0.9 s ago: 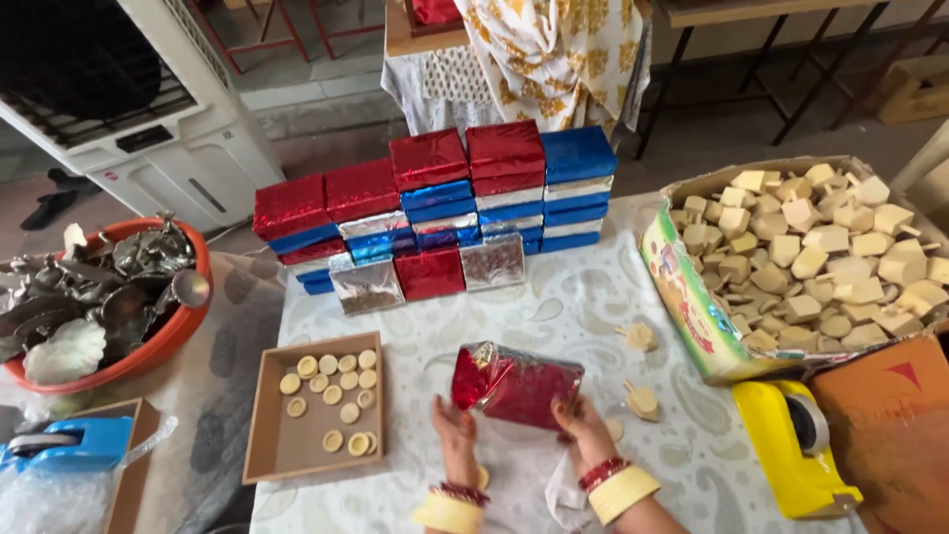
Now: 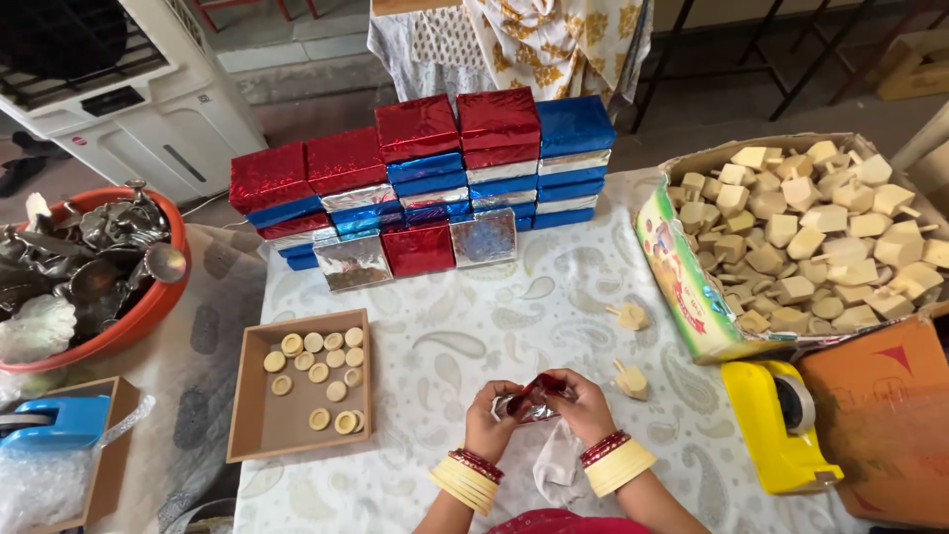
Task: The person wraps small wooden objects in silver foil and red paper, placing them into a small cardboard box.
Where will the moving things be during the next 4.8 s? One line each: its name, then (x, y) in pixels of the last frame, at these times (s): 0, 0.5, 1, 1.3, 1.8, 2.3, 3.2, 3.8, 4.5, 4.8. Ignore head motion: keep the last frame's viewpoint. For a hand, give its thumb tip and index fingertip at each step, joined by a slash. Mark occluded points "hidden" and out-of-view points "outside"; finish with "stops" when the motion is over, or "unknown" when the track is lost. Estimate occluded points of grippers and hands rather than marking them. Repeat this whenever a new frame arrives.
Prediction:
left hand: (525, 407)/(516, 388) (522, 398)/(511, 368) (519, 399)/(512, 376) (519, 400)/(512, 377) (489, 384)/(502, 374) (507, 404)/(511, 384) (511, 402)/(519, 392) (507, 413)/(520, 400) (522, 403)/(512, 370) (520, 400)/(507, 367)
right hand: (545, 398)/(541, 379) (592, 372)/(588, 356) (585, 358)/(578, 351) (544, 392)/(534, 367) (539, 398)/(530, 385) (538, 397)/(527, 371) (549, 411)/(541, 400) (545, 403)/(540, 397) (589, 407)/(569, 394) (766, 437)/(774, 420)

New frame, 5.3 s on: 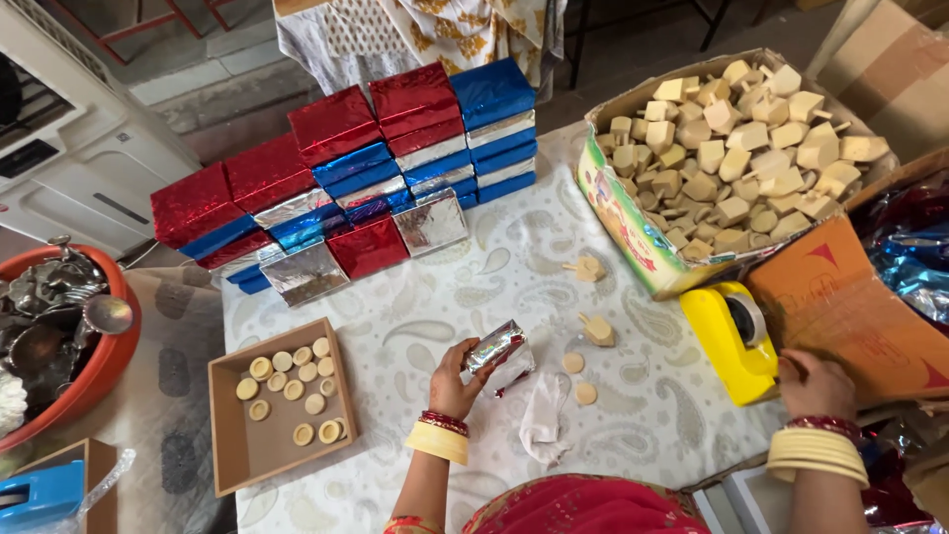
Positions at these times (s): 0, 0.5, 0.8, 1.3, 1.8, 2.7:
right hand: (779, 362)/(788, 354) (771, 358)/(781, 361) (790, 380)/(786, 367) (766, 393)/(769, 394) (574, 384)/(574, 380) (508, 371)/(529, 328)

